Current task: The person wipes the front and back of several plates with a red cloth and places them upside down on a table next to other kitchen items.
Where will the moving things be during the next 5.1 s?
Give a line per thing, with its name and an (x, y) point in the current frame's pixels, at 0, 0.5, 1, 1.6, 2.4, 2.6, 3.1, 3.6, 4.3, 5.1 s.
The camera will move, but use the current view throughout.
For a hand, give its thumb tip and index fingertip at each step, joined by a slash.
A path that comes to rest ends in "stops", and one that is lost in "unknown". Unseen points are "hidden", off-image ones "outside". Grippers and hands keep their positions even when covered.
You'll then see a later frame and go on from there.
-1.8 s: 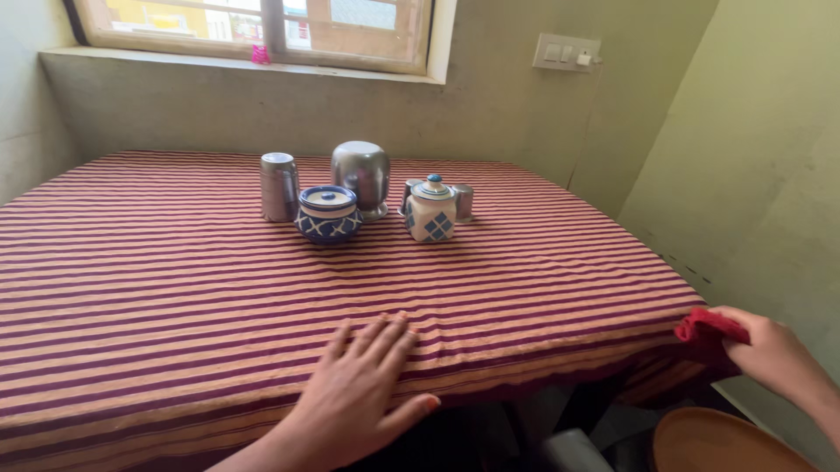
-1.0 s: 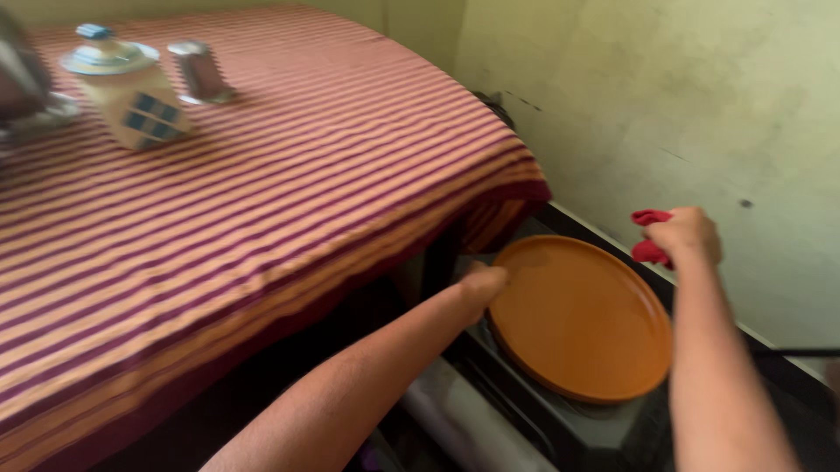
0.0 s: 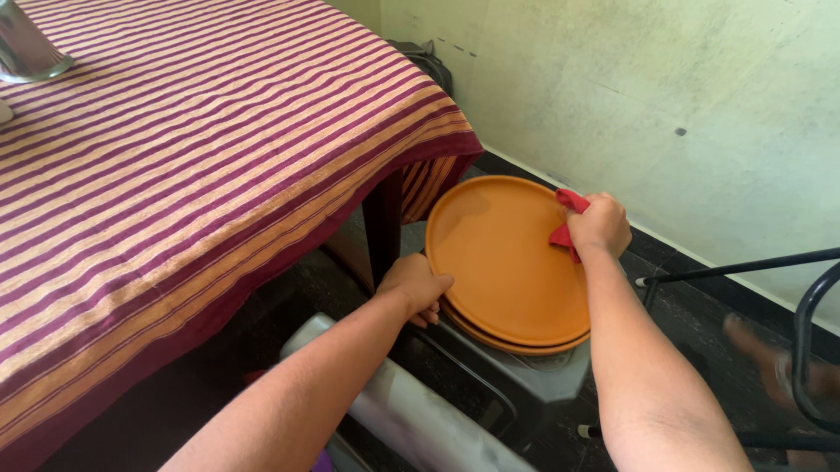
red cloth: (566, 223) (573, 211) (583, 118) (430, 69) outside outside hidden hidden hidden hidden
orange plate: (512, 260) (494, 256) hidden outside outside outside outside outside outside outside
left hand: (448, 280)/(441, 291) (466, 246)/(447, 271) (438, 216)/(447, 212) (202, 242)/(261, 230) outside outside unknown
right hand: (567, 207)/(581, 203) (568, 196)/(583, 194) (584, 83)/(595, 90) outside/(406, 37) outside outside unknown

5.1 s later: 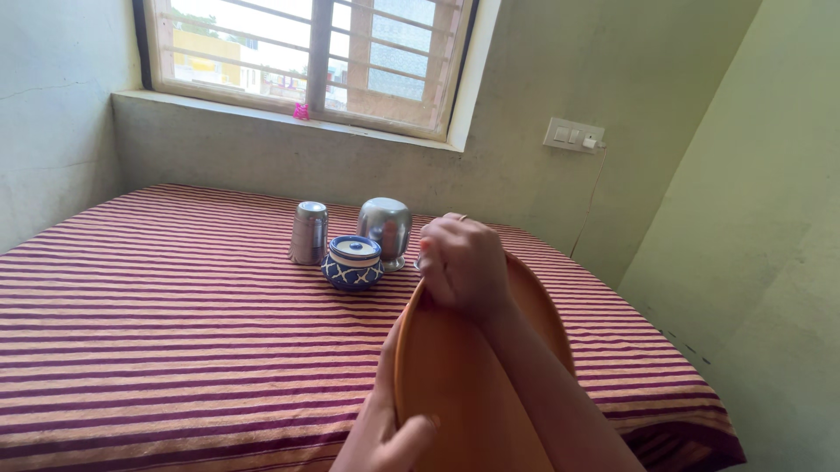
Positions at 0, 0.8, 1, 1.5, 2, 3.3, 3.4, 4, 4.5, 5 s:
red cloth: hidden (438, 228) (382, 266) (396, 176) (298, 253) (388, 178) (384, 184) (358, 185) (310, 193) (304, 165)
orange plate: (483, 367) (457, 341) (446, 328) (417, 283) (400, 294) (408, 290) (406, 293) (396, 292) (355, 271) (367, 265)
left hand: (419, 429)/(402, 316) (402, 353)/(395, 266) (381, 323)/(400, 267) (344, 299)/(362, 238) (319, 289)/(352, 266) (361, 313)/(379, 255) (353, 300)/(377, 260) (324, 292)/(338, 293) (275, 269)/(297, 272) (290, 277)/(308, 253)
right hand: (427, 241)/(430, 247) (453, 174)/(452, 186) (364, 220)/(373, 217) (403, 125)/(404, 128) (277, 182)/(293, 185) (394, 121)/(401, 145) (395, 125)/(402, 146) (334, 178)/(365, 161) (310, 222)/(313, 170) (302, 188)/(299, 144)

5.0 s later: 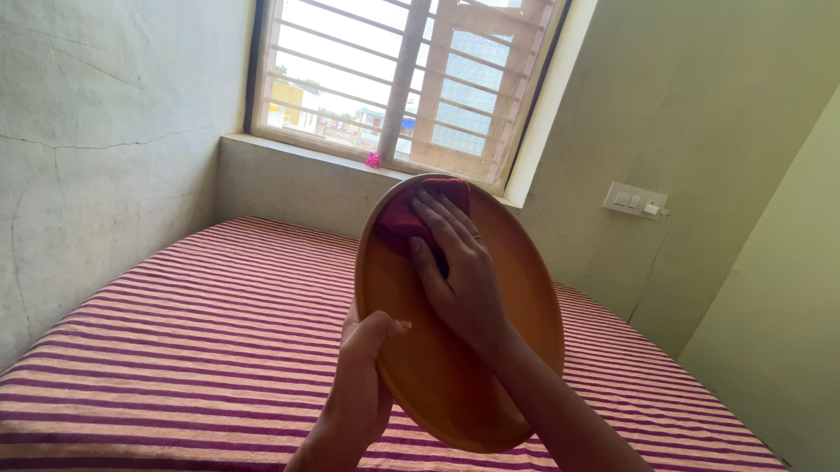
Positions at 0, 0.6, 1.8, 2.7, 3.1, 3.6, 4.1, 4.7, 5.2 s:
red cloth: (417, 216) (418, 227) (367, 263) (396, 244) (385, 235) (470, 243) (356, 304) (406, 220) (460, 250)
orange plate: (459, 312) (449, 312) (425, 324) (454, 309) (441, 303) (412, 283) (364, 253) (424, 300) (403, 279)
left hand: (394, 316)/(403, 294) (382, 279)/(377, 245) (335, 267)/(366, 255) (361, 272)/(372, 250) (349, 272)/(357, 248) (314, 268)/(341, 245) (263, 247)/(276, 220) (339, 261)/(354, 235) (323, 255)/(335, 223)
right hand: (413, 237)/(415, 198) (395, 263)/(404, 206) (365, 344)/(353, 268) (388, 304)/(384, 236) (373, 274)/(366, 212) (462, 274)/(463, 227) (356, 359)/(341, 300) (392, 248)/(387, 195) (439, 269)/(450, 227)

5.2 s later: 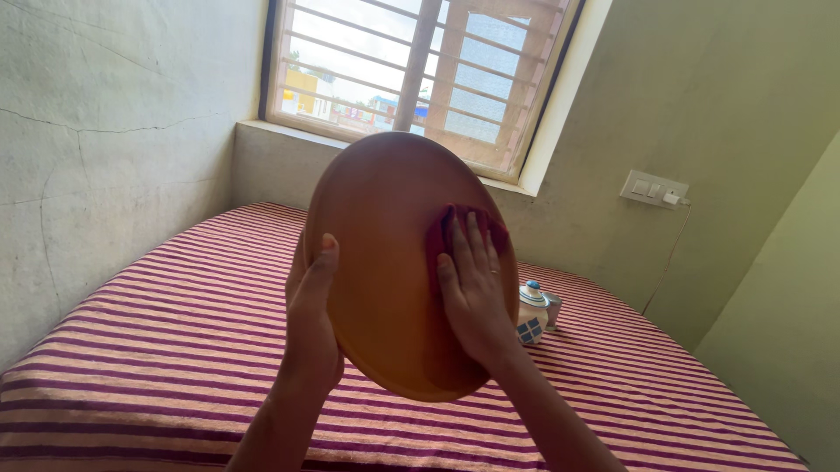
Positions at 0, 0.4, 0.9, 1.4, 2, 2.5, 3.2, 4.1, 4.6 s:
red cloth: (467, 239) (394, 252) (455, 239) (418, 312) (512, 235) (507, 164) (420, 228) (486, 188) (423, 207)
orange plate: (409, 266) (394, 246) (401, 267) (373, 275) (445, 288) (446, 308) (437, 326) (438, 289) (430, 308)
left hand: (330, 241)/(343, 211) (299, 234)/(318, 203) (319, 236)/(339, 215) (280, 245)/(308, 235) (397, 262)/(352, 243) (428, 286)/(408, 288) (413, 282)/(405, 284) (394, 283)/(400, 293) (369, 265)/(401, 260)
right hand: (447, 258)/(458, 216) (369, 302)/(368, 240) (436, 261)/(440, 216) (420, 341)/(418, 309) (526, 205)/(515, 243) (508, 181)/(525, 178) (441, 231)/(441, 190) (516, 151)/(474, 172) (390, 194)/(399, 206)

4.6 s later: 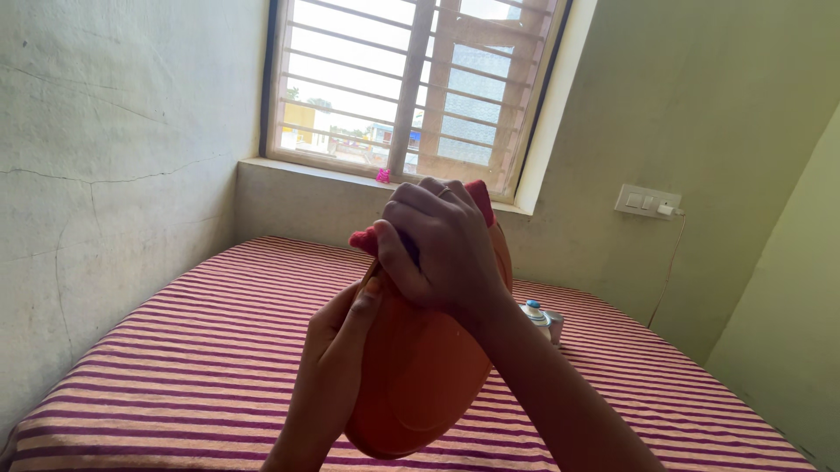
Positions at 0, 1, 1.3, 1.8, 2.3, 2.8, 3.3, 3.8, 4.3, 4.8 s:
red cloth: (415, 236) (460, 202) (450, 205) (433, 213) (409, 235) (413, 240) (486, 216) (459, 209) (422, 231) (478, 211)
orange plate: (428, 330) (450, 318) (449, 340) (447, 334) (451, 351) (437, 359) (450, 333) (450, 350) (429, 350) (445, 335)
left hand: (368, 293)/(399, 286) (385, 298)/(421, 306) (373, 298)/(405, 296) (379, 300)/(418, 310) (374, 296)/(408, 316) (383, 294)/(418, 310) (380, 308)/(419, 308) (370, 303)/(404, 284) (368, 301)/(397, 312) (390, 309)/(404, 334)
right hand: (383, 226)/(393, 236) (476, 152)/(448, 191) (366, 242)/(376, 261) (438, 172)/(419, 209) (407, 198)/(400, 234) (416, 210)/(409, 233) (506, 171)/(467, 186) (372, 245)/(374, 267) (428, 195)/(400, 212) (502, 173)/(459, 187)

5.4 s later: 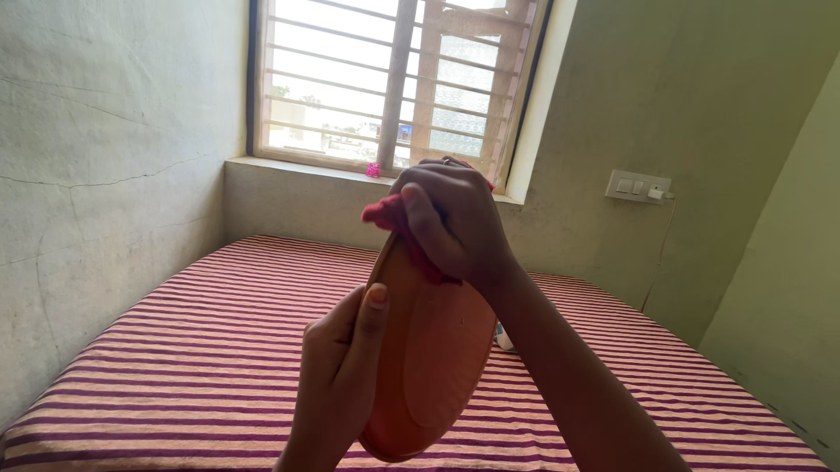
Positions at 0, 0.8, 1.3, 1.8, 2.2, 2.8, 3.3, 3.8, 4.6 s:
red cloth: (400, 228) (475, 181) (439, 196) (455, 190) (411, 262) (399, 208) (336, 286) (405, 200) (423, 335)
orange plate: (429, 332) (432, 301) (436, 328) (421, 303) (379, 293) (379, 296) (365, 282) (394, 319) (305, 339)
left hand: (380, 292)/(408, 305) (362, 295)/(396, 277) (361, 289)/(395, 287) (318, 269)/(363, 274) (268, 275)/(313, 260) (261, 278)/(307, 261) (249, 276)/(292, 259) (285, 277)/(323, 267) (183, 308)/(197, 301)
right hand: (412, 190)/(400, 213) (492, 143)/(451, 154) (347, 257)/(363, 267) (474, 155)/(435, 143) (404, 278)/(413, 227) (373, 216)/(396, 172) (294, 320)/(333, 242) (388, 208)/(403, 194) (401, 299)/(396, 302)

